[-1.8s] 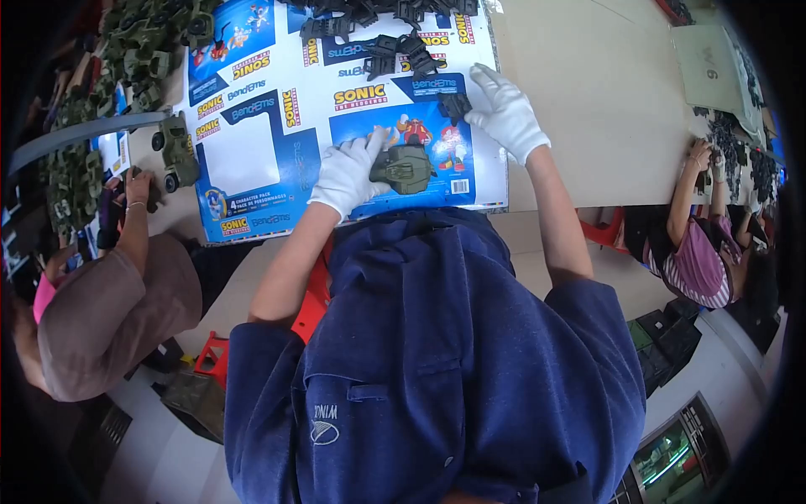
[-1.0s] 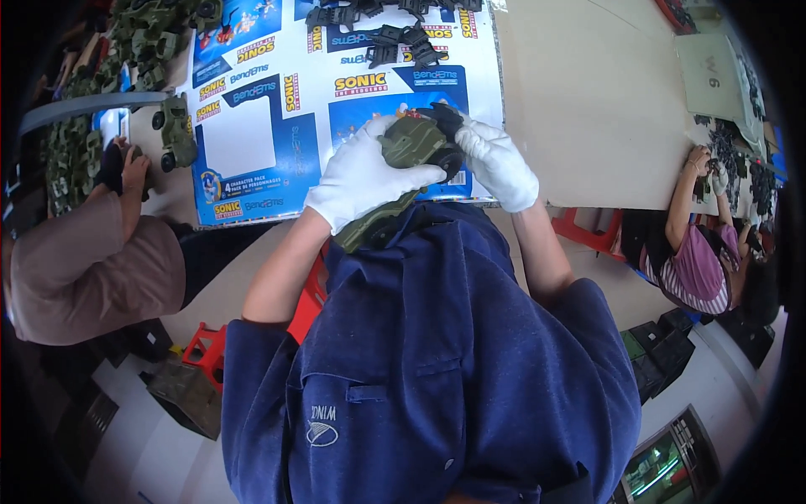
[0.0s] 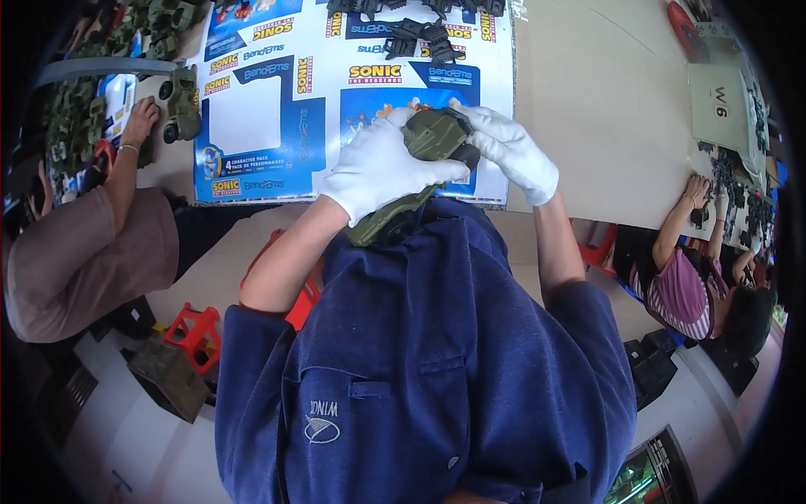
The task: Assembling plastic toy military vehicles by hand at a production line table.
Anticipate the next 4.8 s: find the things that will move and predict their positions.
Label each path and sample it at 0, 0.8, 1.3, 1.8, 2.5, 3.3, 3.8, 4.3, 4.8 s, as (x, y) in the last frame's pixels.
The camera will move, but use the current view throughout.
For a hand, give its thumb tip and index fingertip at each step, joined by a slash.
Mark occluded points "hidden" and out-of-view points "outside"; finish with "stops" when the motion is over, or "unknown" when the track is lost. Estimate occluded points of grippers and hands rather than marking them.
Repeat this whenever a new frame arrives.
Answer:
green toy jeep: (411, 173) (414, 171) (402, 180) (391, 193) (586, 87) (618, 1) hidden hidden hidden
green toy jeep: (183, 103) (183, 103) (183, 103) (183, 103) (173, 97) (318, 122) (360, 139) (397, 159) (403, 169)
black plastic bumper piece: (457, 118) (435, 92) (416, 106) (400, 127) hidden hidden hidden hidden hidden
black plastic bumper piece: hidden hidden hidden hidden hidden (445, 60) (484, 111) (451, 101) (456, 111)
left hand: (462, 175)/(414, 121) (422, 96)/(430, 83) (377, 104)/(416, 102) (355, 129)/(397, 120) (221, 82)/(191, 88) (318, 132)/(305, 150) (371, 166)/(347, 107) (410, 162)/(391, 105) (420, 169)/(399, 118)
right hand: (475, 136)/(458, 101) (419, 165)/(449, 78) (397, 155)/(430, 91) (389, 174)/(413, 105) (612, 117)/(618, 119) (447, 78)/(459, 58) (488, 123)/(492, 97) (468, 110)/(444, 96) (478, 120)/(450, 98)

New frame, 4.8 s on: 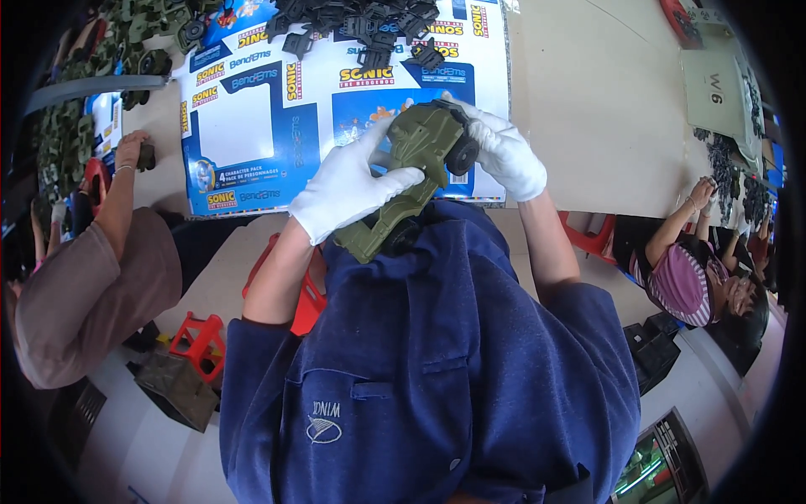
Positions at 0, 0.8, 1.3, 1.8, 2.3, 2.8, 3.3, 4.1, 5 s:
green toy jeep: (403, 179) (430, 192) (426, 214) (548, 89) (590, 38) hidden hidden hidden hidden
green toy jeep: hidden hidden hidden hidden (176, 26) (295, 124) (317, 133) (326, 144) (341, 197)
black plastic bumper piece: (452, 112) (440, 101) (433, 127) hidden hidden hidden hidden hidden hidden
black plastic bumper piece: hidden (426, 54) (426, 54) (426, 54) (418, 48) (425, 69) (437, 88) (412, 95) (411, 115)
left hand: (418, 174)/(394, 121) (433, 116)/(430, 83) (409, 134)/(423, 121) (233, 44)/(210, 46) (205, 33)/(188, 41) (319, 151)/(265, 129) (345, 136)/(303, 101) (362, 144)/(334, 108) (403, 177)/(378, 122)
right hand: (476, 121)/(445, 98) (447, 182)/(448, 80) (443, 159)/(454, 119) (575, 96)/(592, 84) (411, 81)/(442, 48) (439, 81)/(433, 66) (449, 89)/(466, 75) (417, 112)/(424, 78) (438, 115)/(406, 100)

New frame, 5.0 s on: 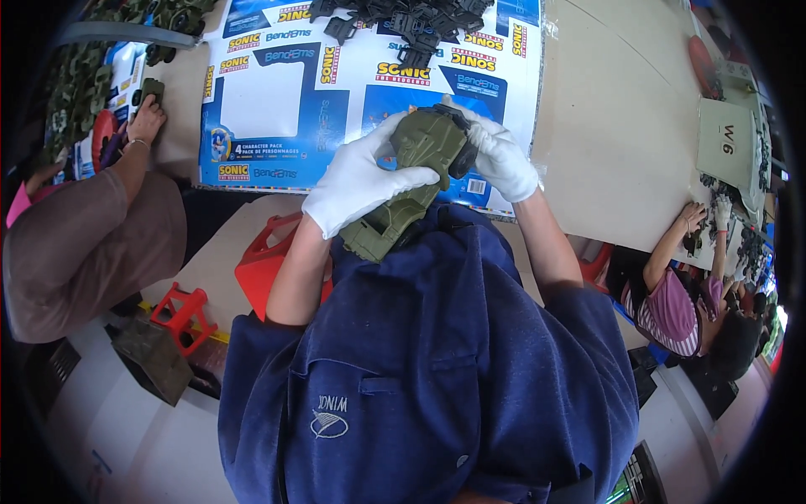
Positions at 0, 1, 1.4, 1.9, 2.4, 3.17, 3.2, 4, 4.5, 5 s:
green toy jeep: (405, 180) (453, 173) (466, 184) (601, 68) (552, 5) (552, 5) (552, 5) hidden hidden hidden
green toy jeep: outside outside outside outside outside (327, 123) (329, 123) (329, 152) (335, 155) (363, 145)
black plastic bumper piece: (452, 117) (443, 101) (445, 121) hidden hidden hidden hidden hidden hidden hidden
black plastic bumper piece: hidden hidden hidden (417, 48) (422, 59) (429, 103) (430, 106) (386, 91) (385, 93) (374, 63)
left hand: (434, 175)/(412, 118) (438, 121)/(434, 90) (424, 130)/(436, 117) (308, 15)/(291, 16) outside (329, 122)/(300, 94) (346, 124)/(306, 86) (361, 153)/(355, 103) (368, 151)/(365, 107) (372, 110)/(369, 71)
right hand: (475, 122)/(443, 103) (439, 173)/(458, 86) (436, 157)/(458, 114) (527, 87)/(557, 69) (423, 82)/(443, 65) (455, 114)/(441, 93) (456, 125)/(438, 102) (420, 108)/(403, 88) (420, 106)/(401, 88) (393, 141)/(395, 61)

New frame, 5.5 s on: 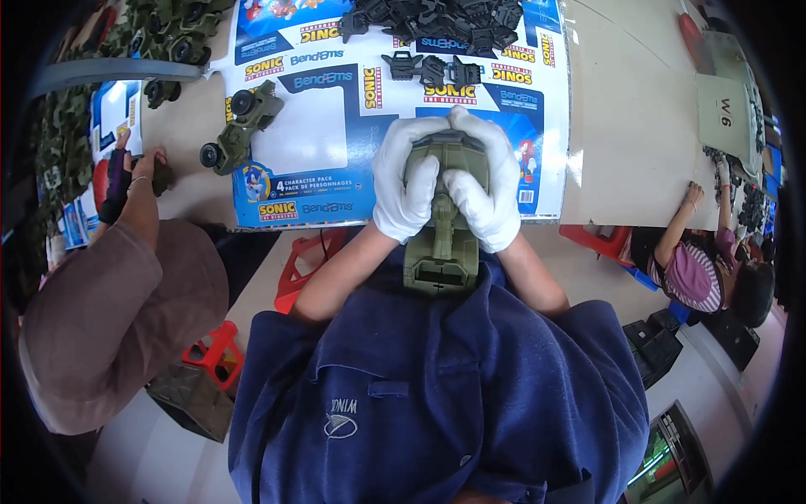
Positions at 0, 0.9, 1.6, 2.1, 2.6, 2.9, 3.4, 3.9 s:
green toy jeep: (443, 214) (594, 63) (594, 63) (594, 63) hidden hidden hidden hidden
green toy jeep: (242, 127) (285, 120) (396, 118) (382, 159) (398, 181) (404, 183) (406, 190) (409, 187)
black plastic bumper piece: (465, 73) (461, 73) (482, 120) (477, 126) (449, 125) stops
left hand: (436, 157)/(439, 127) (327, 128)/(333, 115) (407, 141)/(389, 78) (398, 161)/(380, 109) (420, 185)/(402, 123) (419, 186)/(402, 128) (430, 187)/(410, 132) (434, 185)/(413, 129)
right hand: (443, 179)/(459, 120) (454, 79)/(471, 52) (489, 105)/(517, 90) (498, 130)/(472, 104) (460, 143)/(450, 123) (459, 140)/(447, 125) (467, 139)/(447, 118) (473, 137)/(450, 115)

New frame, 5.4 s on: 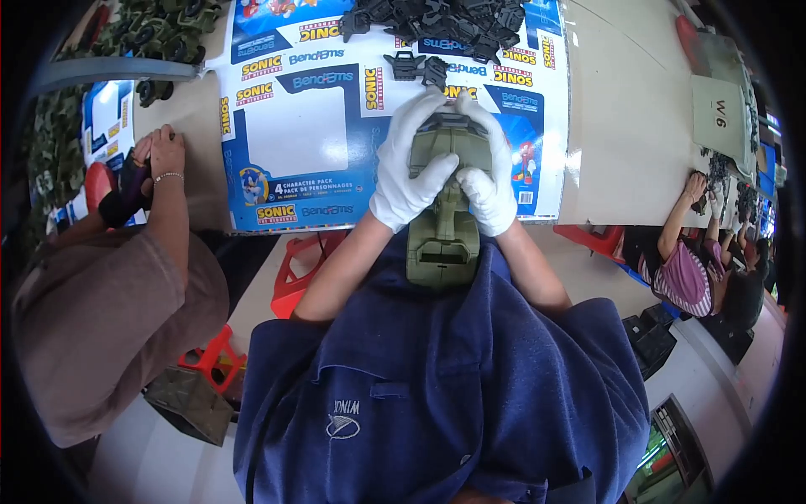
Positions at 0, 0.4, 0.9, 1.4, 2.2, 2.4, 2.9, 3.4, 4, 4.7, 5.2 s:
green toy jeep: (446, 204) (437, 214) (591, 41) hidden hidden hidden hidden hidden hidden hidden hidden
green toy jeep: hidden hidden outside outside (354, 143) (363, 140) (388, 166) (391, 174) (396, 188) (408, 200) (434, 185)
black plastic bumper piece: (450, 122) (439, 142) hidden hidden hidden hidden hidden hidden hidden hidden hidden
black plastic bumper piece: (435, 72) (435, 72) (435, 72) (435, 72) (435, 77) (435, 78) (471, 138) (459, 143) (453, 131) (450, 134) (460, 112)
left hand: (449, 147)/(436, 98) (426, 148)/(433, 138) (252, 8)/(214, 4) (239, 11)/outside (358, 134)/(316, 128) (379, 127)/(345, 118) (393, 172)/(351, 109) (409, 171)/(381, 122) (414, 185)/(391, 130) (434, 187)/(413, 142) (438, 152)/(419, 114)
right hand: (452, 174)/(462, 105) (445, 167)/(451, 130) (510, 101)/(540, 99) (465, 107)/(488, 85) (407, 93)/(418, 56) (427, 81)/(429, 62) (476, 146)/(494, 105) (465, 131)/(481, 132) (465, 133)/(450, 108) (472, 141)/(442, 125) (456, 178)/(454, 102)

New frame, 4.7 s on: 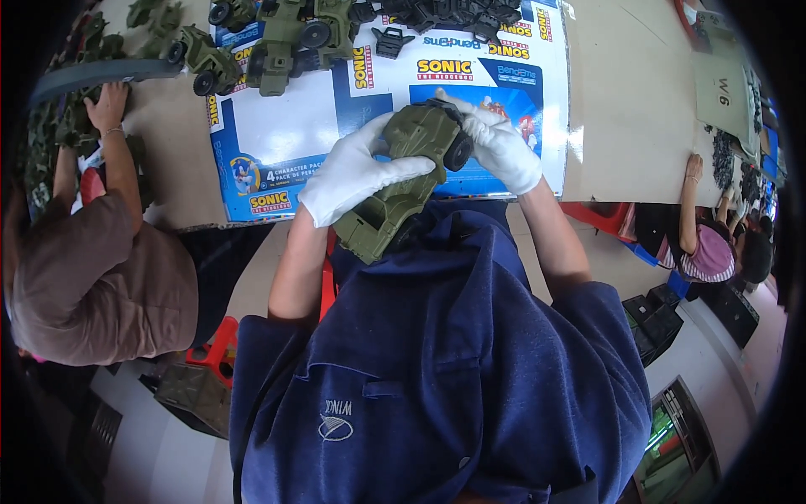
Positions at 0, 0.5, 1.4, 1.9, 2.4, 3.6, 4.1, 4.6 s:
green toy jeep: (403, 179) (430, 162) (421, 208) (602, 89) (664, 74) hidden hidden hidden
green toy jeep: (329, 24) (329, 24) (329, 24) (328, 8) (344, 84) (419, 156) (481, 184) (482, 185)
black plastic bumper piece: (446, 110) (454, 85) (421, 140) hidden hidden hidden hidden hidden
black plastic bumper piece: (392, 42) (392, 42) (392, 42) (392, 42) (420, 61) (483, 90) (509, 108) (512, 107)
left hand: (431, 165)/(407, 119) (433, 128)/(413, 91) (404, 153)/(411, 132) (355, 39)/(309, 18) (357, 139)/(358, 103) (436, 139)/(389, 97) (508, 166)/(461, 116) (510, 170)/(475, 114)
right hand: (469, 116)/(437, 101) (454, 155)/(448, 75) (423, 178)/(435, 122) (549, 73)/(574, 57) (417, 65)/(418, 54) (489, 101)/(483, 77) (534, 113)/(495, 96) (541, 117)/(493, 93)

